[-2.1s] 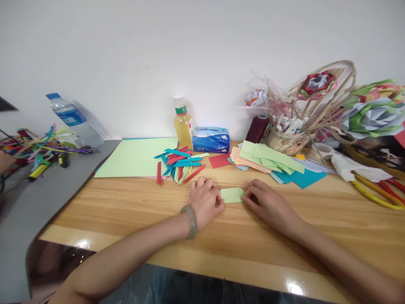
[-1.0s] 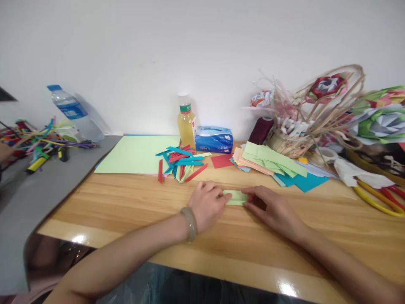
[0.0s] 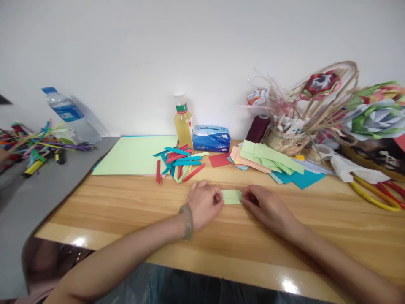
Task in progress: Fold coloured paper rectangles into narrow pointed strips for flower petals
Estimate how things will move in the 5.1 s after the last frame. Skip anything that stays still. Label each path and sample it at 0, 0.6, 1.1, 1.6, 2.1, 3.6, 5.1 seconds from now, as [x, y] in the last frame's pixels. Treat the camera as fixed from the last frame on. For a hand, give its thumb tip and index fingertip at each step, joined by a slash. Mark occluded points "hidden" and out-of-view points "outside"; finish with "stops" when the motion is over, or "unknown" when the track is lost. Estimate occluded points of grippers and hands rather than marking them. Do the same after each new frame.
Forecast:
left hand: [220, 200]/[221, 202] [224, 205]/[231, 204] [219, 205]/[219, 204] [213, 201]/[217, 197] [232, 220]/[231, 211] [221, 206]/[221, 207] [220, 199]/[220, 204]
right hand: [245, 198]/[245, 201] [250, 210]/[235, 203] [265, 216]/[246, 205] [262, 225]/[245, 214] [245, 207]/[233, 205] [246, 204]/[244, 209] [243, 200]/[244, 206]

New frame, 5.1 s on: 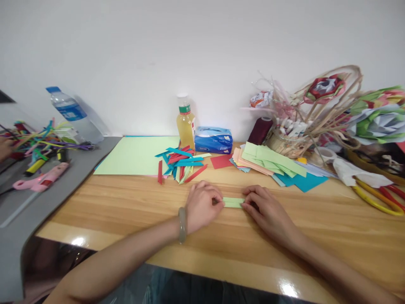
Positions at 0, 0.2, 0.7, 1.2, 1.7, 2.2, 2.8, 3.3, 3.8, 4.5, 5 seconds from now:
left hand: [222, 201]/[222, 206] [222, 202]/[221, 206] [222, 204]/[229, 200] [222, 212]/[229, 204] [220, 214]/[228, 206] [217, 216]/[226, 208] [217, 215]/[224, 207] [214, 215]/[224, 209] [215, 213]/[226, 207] [220, 213]/[225, 207] [217, 212]/[221, 207]
right hand: [245, 202]/[246, 209] [245, 202]/[247, 208] [248, 204]/[242, 201] [248, 217]/[235, 202] [237, 231]/[228, 206] [237, 231]/[228, 206] [236, 231]/[229, 204] [237, 230]/[229, 203] [236, 230]/[228, 203] [250, 221]/[243, 199] [248, 237]/[236, 200]

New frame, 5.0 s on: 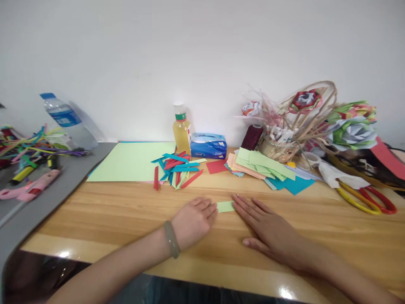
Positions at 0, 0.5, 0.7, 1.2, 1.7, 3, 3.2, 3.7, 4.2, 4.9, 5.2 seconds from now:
light green folded paper strip: [225, 207] [225, 206] [225, 206] [225, 204] [225, 203] [225, 207] [234, 203] [229, 212] [229, 210] [228, 200] [228, 200]
left hand: [213, 217]/[217, 212] [219, 215]/[218, 214] [222, 212]/[217, 213] [216, 201]/[216, 202] [215, 204]/[215, 203] [222, 202]/[219, 220] [215, 193]/[210, 209] [230, 216]/[229, 213] [227, 211]/[219, 218] [217, 200]/[214, 207] [217, 199]/[207, 210]
right hand: [244, 241]/[232, 204] [239, 214]/[232, 209] [236, 211]/[230, 211] [234, 200]/[232, 203] [240, 199]/[239, 203] [231, 209]/[237, 221] [240, 206]/[250, 217] [229, 214]/[235, 223] [231, 214]/[240, 219] [240, 202]/[246, 210] [241, 202]/[248, 210]

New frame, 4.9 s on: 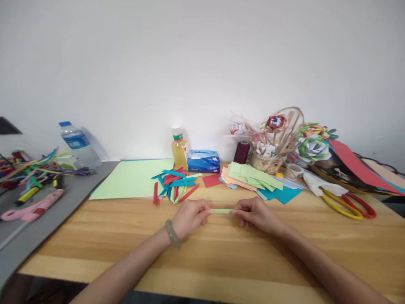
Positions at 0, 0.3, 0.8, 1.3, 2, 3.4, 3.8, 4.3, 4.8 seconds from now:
light green folded paper strip: [221, 211] [221, 211] [220, 200] [190, 267] hidden [212, 220] [232, 226] [246, 227] hidden
lavender folded paper strips: [290, 183] [290, 183] [290, 183] [290, 183] [285, 179] [309, 178] [300, 193] [299, 187] [219, 185]
teal paper rectangle: [286, 194] [286, 194] [286, 194] [286, 194] [286, 194] [286, 194] [300, 212] [292, 214] [244, 185]
left hand: [211, 211]/[208, 219] [210, 210]/[202, 222] [201, 197]/[197, 209] [210, 211]/[214, 214] [196, 189]/[197, 196] [224, 231]/[219, 229] [242, 231]/[243, 224] [256, 224]/[261, 224] [227, 185]/[232, 187]
right hand: [230, 212]/[237, 220] [232, 211]/[239, 219] [236, 202]/[242, 210] [248, 201]/[244, 201] [291, 183]/[292, 182] [323, 192]/[315, 188] [313, 203]/[311, 200] [313, 201]/[308, 202] [226, 200]/[224, 184]

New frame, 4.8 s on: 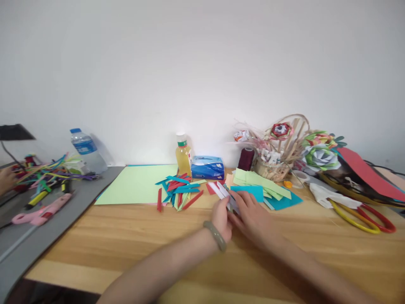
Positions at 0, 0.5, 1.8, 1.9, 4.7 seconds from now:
bunch of coloured folded strips: [180, 191] [180, 191] [184, 193] [184, 193] [189, 192]
lavender folded paper strips: [223, 193] [193, 173] [199, 198] [199, 198] hidden
teal paper rectangle: [249, 193] [231, 199] [224, 214] stops
left hand: [231, 193]/[237, 195] [193, 179]/[193, 180] [162, 187]/[167, 180] [163, 188]/[167, 183] [178, 184]/[177, 187]
right hand: [230, 209]/[228, 192] [238, 207]/[236, 197] [215, 214]/[203, 205] [210, 210]/[198, 201] [199, 177]/[201, 175]

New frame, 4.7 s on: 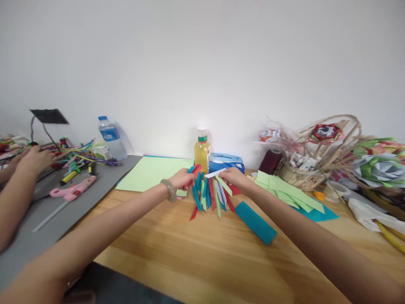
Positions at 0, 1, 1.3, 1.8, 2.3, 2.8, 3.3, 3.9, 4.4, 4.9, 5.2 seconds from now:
bunch of coloured folded strips: [209, 191] [207, 200] [207, 195] [211, 169] [208, 179] [209, 181] [207, 158] [205, 179] [207, 184] stops
left hand: [196, 181]/[194, 183] [209, 192]/[213, 186] [211, 192]/[212, 179] [214, 183]/[206, 162] [215, 192]/[206, 170] [210, 194]/[203, 167] [209, 161]/[210, 153] [203, 170]/[204, 164] [217, 221]/[223, 216] [209, 229]/[206, 230] [206, 227]/[202, 228]
right hand: [216, 175]/[218, 174] [197, 177]/[195, 178] [197, 183]/[198, 181] [203, 178]/[209, 163] [203, 190]/[211, 168] [204, 190]/[209, 170] [201, 167]/[203, 152] [201, 177]/[205, 165] [218, 180]/[219, 177] [228, 186]/[231, 189] [216, 172]/[221, 179]

